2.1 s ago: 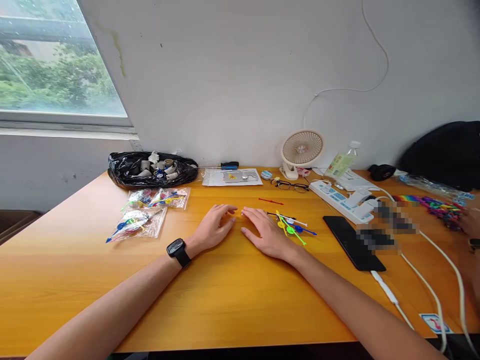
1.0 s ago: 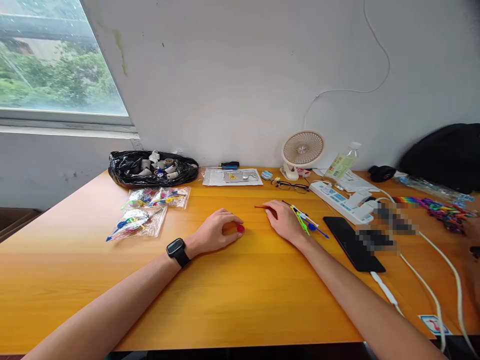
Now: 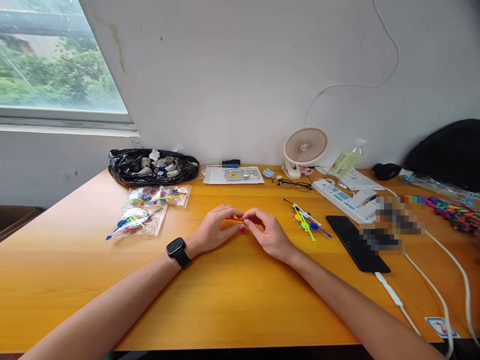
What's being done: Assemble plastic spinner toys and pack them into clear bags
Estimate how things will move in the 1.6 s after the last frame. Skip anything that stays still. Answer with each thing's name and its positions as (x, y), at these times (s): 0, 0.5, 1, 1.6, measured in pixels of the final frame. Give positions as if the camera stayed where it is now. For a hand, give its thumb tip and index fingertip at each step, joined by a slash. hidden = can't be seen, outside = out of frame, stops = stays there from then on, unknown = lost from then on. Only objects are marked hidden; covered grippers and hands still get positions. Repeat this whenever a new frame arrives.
left hand: (243, 225)/(244, 219) (240, 222)/(242, 223) (242, 229)/(247, 228) (243, 232)/(245, 229)

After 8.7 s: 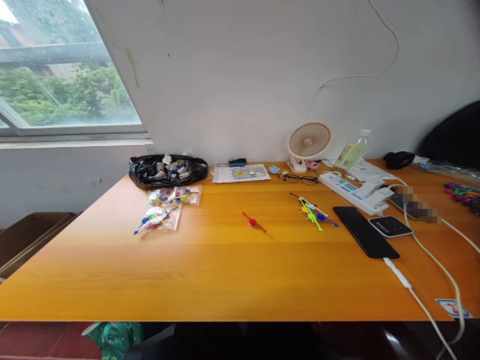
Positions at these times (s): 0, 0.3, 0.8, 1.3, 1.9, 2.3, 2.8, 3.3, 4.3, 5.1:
red plastic spinner stick: (254, 222) (254, 222) (254, 222) (254, 222) (251, 223) (248, 224) (266, 220) (272, 218) stops
red plastic spinner disc: (253, 222) (253, 222) (253, 222) (253, 222) (249, 224) (250, 223) (260, 220) (272, 218) stops
clear plastic bag: hidden hidden hidden hidden hidden hidden hidden (246, 202) (235, 210) (238, 209)
black plastic spinner: (301, 200) (301, 200) (301, 200) (301, 200) (266, 205) hidden hidden hidden hidden hidden
blue plastic spinner: (321, 217) (321, 217) (321, 217) (321, 217) (298, 215) (286, 209) stops

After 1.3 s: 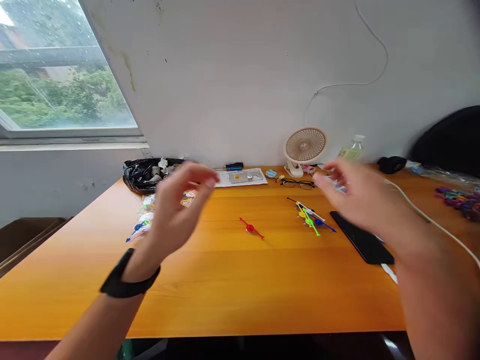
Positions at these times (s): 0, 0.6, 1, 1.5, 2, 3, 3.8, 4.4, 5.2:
red plastic spinner stick: (251, 228) (248, 228) (246, 229) (263, 226) (269, 223) stops
red plastic spinner disc: (250, 228) (246, 229) (247, 228) (258, 226) (269, 223) stops
clear plastic bag: hidden hidden hidden hidden (243, 207) (232, 215) (235, 214) (242, 220) (245, 233)
black plastic spinner: (299, 204) (263, 210) hidden hidden hidden hidden hidden hidden hidden
blue plastic spinner: (319, 222) (296, 220) (283, 215) stops
left hand: (226, 197)/(231, 192) (253, 234)/(257, 229) (219, 192)/(221, 181) (212, 176)/(212, 176) (230, 192)/(229, 197) (216, 193)/(215, 204) (212, 192)/(213, 197) (245, 239)/(243, 196) (247, 249)/(251, 213)
right hand: (308, 189)/(313, 181) (270, 213)/(263, 207) (242, 230)/(240, 221) (263, 224)/(261, 225) (251, 197)/(256, 188) (255, 209)/(255, 202) (251, 213)/(253, 197) (247, 219)/(249, 201) (251, 220)/(247, 212)

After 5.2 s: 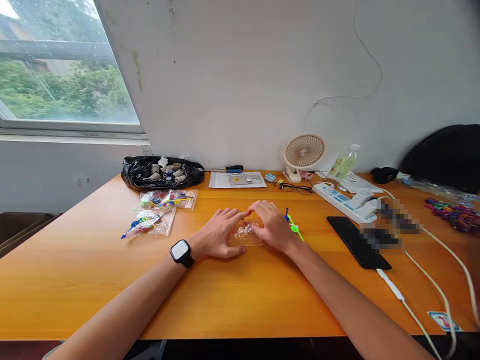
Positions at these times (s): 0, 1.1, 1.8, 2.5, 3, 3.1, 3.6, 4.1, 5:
red plastic spinner stick: (268, 226) (268, 226) (268, 226) (268, 200) (256, 216) (254, 216) (250, 220) (252, 224) (237, 223)
red plastic spinner disc: (268, 226) (268, 226) (268, 226) (269, 200) (256, 216) (254, 216) (250, 220) (251, 224) (236, 223)
clear plastic bag: (245, 234) (245, 231) (239, 222) (241, 219) (243, 224) (243, 224) (242, 227) (241, 229) (244, 221)
left hand: (246, 250)/(252, 214) (246, 257)/(250, 211) (238, 241)/(241, 208) (241, 238)/(239, 203) (242, 239)/(244, 207) (243, 239)/(243, 207) (243, 245)/(246, 211) (243, 245)/(248, 211) (241, 236)/(246, 208)
right hand: (251, 221)/(247, 212) (246, 223)/(246, 215) (271, 215)/(267, 213) (271, 199)/(271, 202) (258, 213)/(259, 214) (258, 213)/(260, 216) (256, 218)/(259, 223) (266, 223)/(266, 225) (253, 208)/(252, 209)

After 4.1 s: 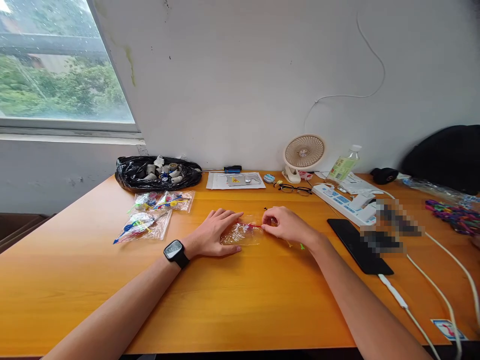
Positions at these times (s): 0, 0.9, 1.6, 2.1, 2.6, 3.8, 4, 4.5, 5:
red plastic spinner stick: (251, 227) (235, 227) (217, 213) (218, 216) hidden hidden hidden hidden hidden
red plastic spinner disc: (250, 227) (234, 227) (216, 214) (218, 216) hidden hidden hidden hidden hidden
clear plastic bag: (239, 233) (242, 225) (228, 197) (236, 208) (241, 224) (246, 227) (245, 228) (235, 213) (237, 215)
white plastic spinner: hidden hidden (281, 226) (278, 221) (278, 206) (237, 210) (237, 222) (232, 224) (233, 222)
left hand: (241, 251)/(246, 215) (238, 241)/(244, 211) (224, 208)/(228, 197) (234, 224)/(235, 200) (245, 235)/(240, 209) (243, 245)/(245, 223) (244, 245)/(244, 229) (247, 239)/(244, 219) (245, 225)/(241, 220)
right hand: (265, 226)/(265, 229) (252, 212)/(250, 212) (283, 223)/(284, 224) (282, 222)/(284, 223) (280, 207)/(281, 212) (240, 204)/(242, 203) (239, 208)/(238, 206) (276, 165)/(275, 182) (266, 214)/(268, 211)

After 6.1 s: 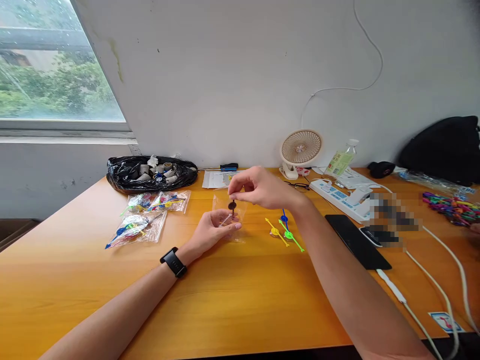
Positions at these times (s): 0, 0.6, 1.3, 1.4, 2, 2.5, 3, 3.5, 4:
black plastic spinner: (232, 206) (239, 210) (230, 228) (230, 227) (228, 225) (228, 225) (232, 226) stops
yellow plastic spinner: (275, 231) (275, 231) (275, 231) (275, 231) (276, 232) (262, 184) (250, 183) (243, 202) (240, 222)
left hand: (244, 225)/(240, 220) (244, 235)/(240, 218) (242, 234)/(237, 214) (242, 232)/(236, 212) (240, 237)/(235, 216) (240, 235)/(235, 216) (243, 239)/(237, 218) stops
right hand: (236, 197)/(234, 200) (242, 197)/(237, 202) (251, 170)/(253, 179) (256, 177)/(261, 182) (275, 240)/(280, 229) (256, 186)/(258, 187) (254, 180)/(250, 182) (252, 197)/(244, 203) (252, 193)/(245, 198)

